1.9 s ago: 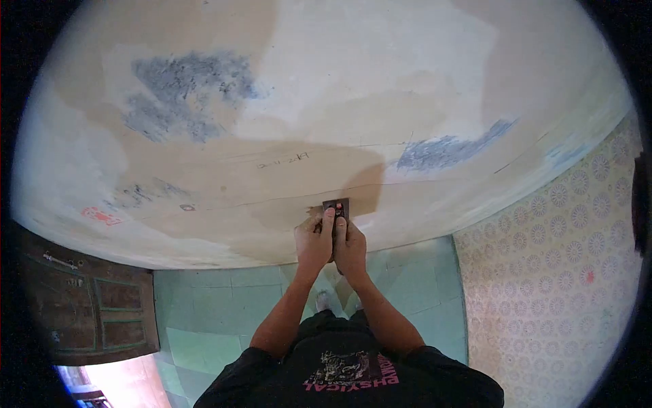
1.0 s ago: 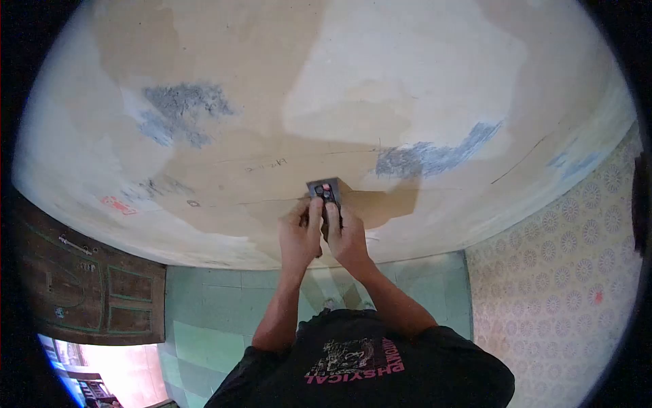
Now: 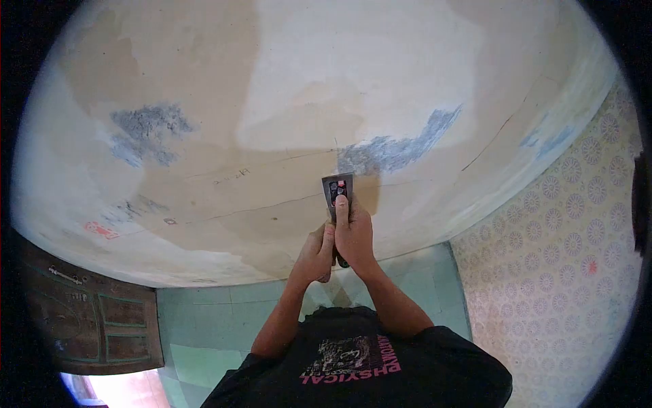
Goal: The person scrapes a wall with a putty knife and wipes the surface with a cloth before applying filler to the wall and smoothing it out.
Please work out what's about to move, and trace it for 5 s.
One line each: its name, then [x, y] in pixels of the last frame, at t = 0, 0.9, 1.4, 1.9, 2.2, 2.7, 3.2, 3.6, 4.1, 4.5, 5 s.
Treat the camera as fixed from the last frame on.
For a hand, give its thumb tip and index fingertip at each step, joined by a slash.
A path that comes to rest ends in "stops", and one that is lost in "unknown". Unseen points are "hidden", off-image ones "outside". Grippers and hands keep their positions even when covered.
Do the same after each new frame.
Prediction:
putty knife with green and black handle: [339, 196] [339, 195] [342, 194] [341, 189] [345, 184] [347, 191] [351, 169] [353, 170] [352, 192] [348, 186] [345, 196]
left hand: [331, 225]/[339, 234] [329, 227]/[334, 215] [328, 219]/[341, 224] [328, 223]/[332, 215] [333, 224]/[334, 206] [339, 229]/[337, 211] [338, 208]/[343, 198] [346, 209]/[348, 197] [345, 223]/[346, 213] [336, 211]/[348, 216] [332, 220]/[343, 225]
right hand: [341, 197]/[336, 206] [339, 195]/[336, 202] [343, 196]/[340, 204] [343, 189]/[338, 195] [346, 184]/[341, 193] [348, 192]/[345, 197] [350, 171]/[347, 177] [351, 176]/[346, 179] [355, 191]/[352, 195] [348, 186]/[347, 191] [343, 195]/[341, 202]

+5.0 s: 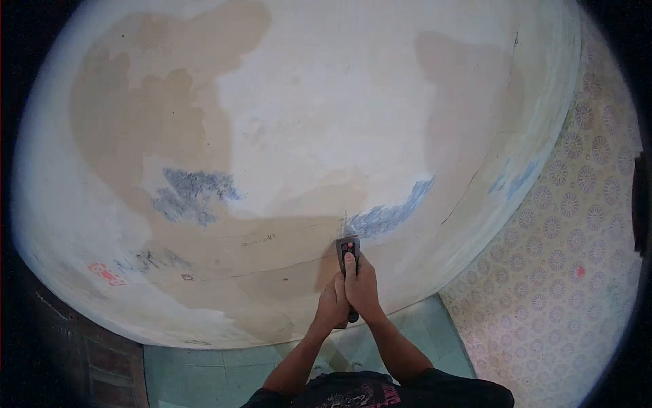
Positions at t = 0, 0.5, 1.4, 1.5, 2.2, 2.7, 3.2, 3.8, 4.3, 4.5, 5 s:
putty knife with green and black handle: [348, 256] [350, 236] [352, 258] [353, 254] [347, 228] [352, 247] [344, 251] [345, 250] [344, 255] [343, 256] [346, 264]
small gray-brown cloth scrap: hidden hidden [349, 326] [350, 326] hidden hidden [274, 252] [273, 251] [272, 254] [271, 251] hidden
left hand: [338, 276]/[346, 281] [339, 263]/[344, 261] [343, 277]/[347, 280] [344, 275]/[350, 277] [356, 285]/[349, 291] [297, 239]/[304, 219] [306, 220]/[313, 189] [305, 222]/[315, 192] [304, 225]/[314, 192] [303, 226]/[312, 193] [305, 245]/[326, 217]
right hand: [349, 254]/[345, 261] [349, 238]/[347, 248] [353, 256]/[349, 261] [354, 255]/[351, 258] [342, 233]/[345, 240] [352, 243]/[345, 251] [342, 248]/[337, 259] [344, 245]/[341, 256] [344, 251]/[338, 265] [344, 252]/[342, 267] [347, 258]/[342, 270]

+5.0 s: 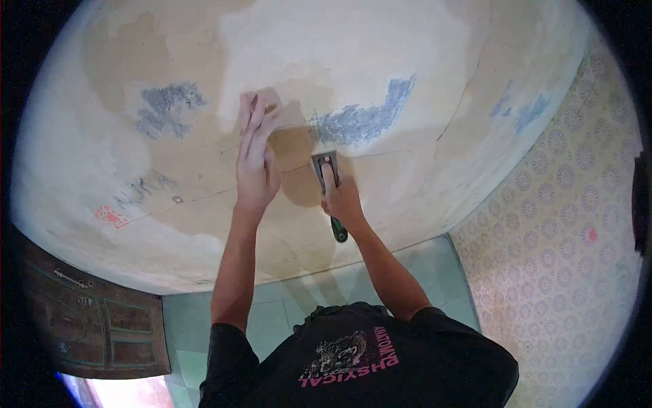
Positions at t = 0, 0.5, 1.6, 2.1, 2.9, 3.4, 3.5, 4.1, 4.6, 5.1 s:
putty knife with green and black handle: [327, 173] [353, 227] [375, 212] [408, 128] [398, 145] [391, 123] [388, 110] [382, 109] [382, 115] [377, 110]
left hand: [266, 140]/[281, 108] [338, 265]/[341, 264] [370, 260]/[370, 252] [402, 181]/[396, 193] [399, 194]/[397, 205] [389, 174]/[391, 190] [387, 165]/[388, 181] [380, 165]/[380, 180] [385, 168]/[386, 188] [388, 165]/[389, 186]
right hand: [326, 166]/[324, 181] [354, 228]/[349, 231] [374, 216]/[368, 219] [413, 126]/[404, 138] [405, 143]/[398, 156] [395, 114]/[389, 139] [395, 105]/[389, 130] [389, 94]/[382, 125] [381, 103]/[379, 132] [378, 103]/[375, 131]

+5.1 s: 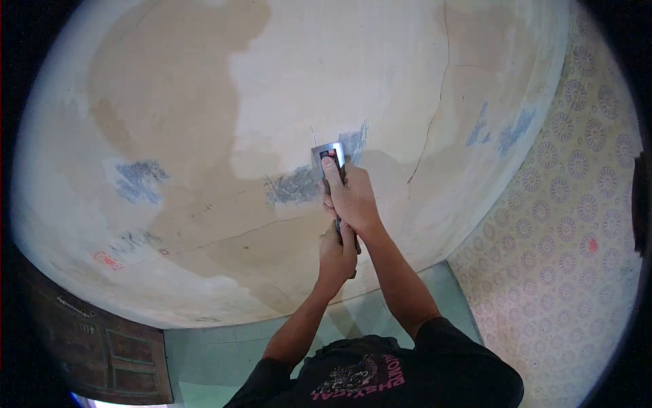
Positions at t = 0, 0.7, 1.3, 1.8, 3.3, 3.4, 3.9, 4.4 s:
putty knife with green and black handle: [330, 166] [328, 172] [337, 172] [326, 161] [329, 161] [338, 180] [340, 177] [338, 183]
small gray-brown cloth scrap: hidden hidden hidden [346, 265] [359, 267] [364, 281] [363, 273] [354, 278]
left hand: [346, 221]/[350, 241] [341, 221]/[348, 241] [349, 220]/[356, 239] [333, 216]/[342, 230] [343, 214]/[356, 237] [348, 225]/[360, 246] [351, 220]/[361, 241] [346, 222]/[353, 245]
right hand: [326, 163]/[328, 190] [324, 159]/[325, 182] [331, 159]/[336, 188] [328, 174]/[324, 188] [336, 168]/[328, 193] [342, 185]/[334, 209] [339, 174]/[342, 196] [337, 172]/[337, 195]

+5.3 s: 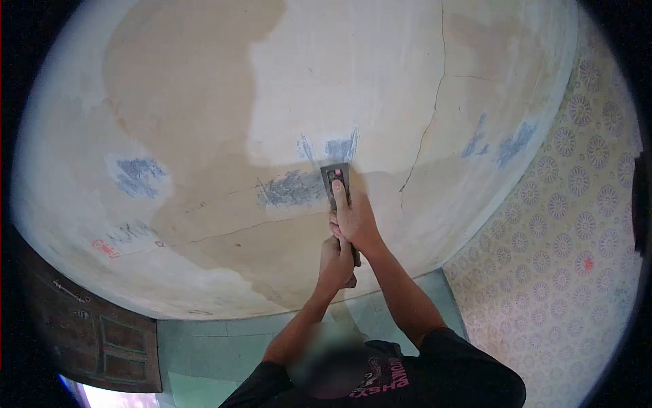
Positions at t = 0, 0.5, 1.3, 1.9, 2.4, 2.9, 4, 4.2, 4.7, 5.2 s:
putty knife with green and black handle: [337, 186] [330, 165] [332, 176] [337, 182] [334, 174] [337, 174] [339, 167] [339, 173] [339, 170] [335, 158]
small gray-brown cloth scrap: [350, 283] [346, 269] [348, 276] [351, 281] [347, 275] [352, 274] [354, 272] [352, 274] [352, 273] [353, 265]
left hand: [343, 228]/[353, 253] [337, 211]/[348, 241] [338, 216]/[351, 243] [344, 221]/[355, 249] [341, 216]/[352, 245] [344, 215]/[355, 243] [347, 210]/[359, 237] [345, 213]/[358, 241] [346, 212]/[359, 240] [344, 205]/[356, 233]
right hand: [333, 180]/[331, 198] [330, 162]/[329, 182] [328, 168]/[329, 193] [333, 176]/[334, 193] [333, 169]/[335, 188] [336, 165]/[338, 187] [333, 163]/[334, 173] [334, 168]/[336, 181] [339, 158]/[340, 178] [333, 155]/[334, 176]

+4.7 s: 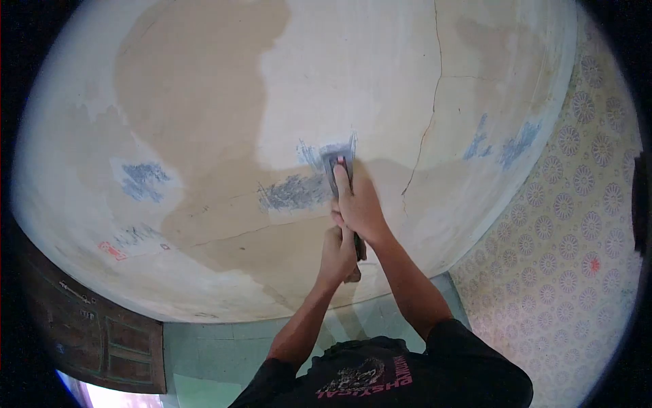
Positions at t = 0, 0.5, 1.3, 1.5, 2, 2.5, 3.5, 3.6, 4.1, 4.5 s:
putty knife with green and black handle: [338, 173] [334, 162] [330, 180] [326, 167] [326, 193] [320, 174] [319, 173] [320, 180] [322, 189] [319, 188]
small gray-brown cloth scrap: [352, 276] [353, 268] [345, 281] [343, 273] [335, 288] [334, 275] [330, 274] [331, 278] [337, 283] [328, 281]
left hand: [346, 215]/[359, 243] [343, 208]/[356, 236] [338, 219]/[352, 245] [336, 212]/[350, 239] [330, 231]/[342, 255] [326, 217]/[341, 245] [325, 214]/[337, 241] [325, 219]/[338, 247] [331, 226]/[344, 252] [323, 226]/[335, 250]
right hand: [337, 162]/[339, 181] [331, 159]/[333, 180] [324, 170]/[329, 196] [324, 160]/[324, 183] [320, 187]/[325, 208] [314, 166]/[316, 190] [314, 165]/[317, 190] [316, 171]/[317, 193] [317, 181]/[322, 199] [312, 181]/[317, 199]

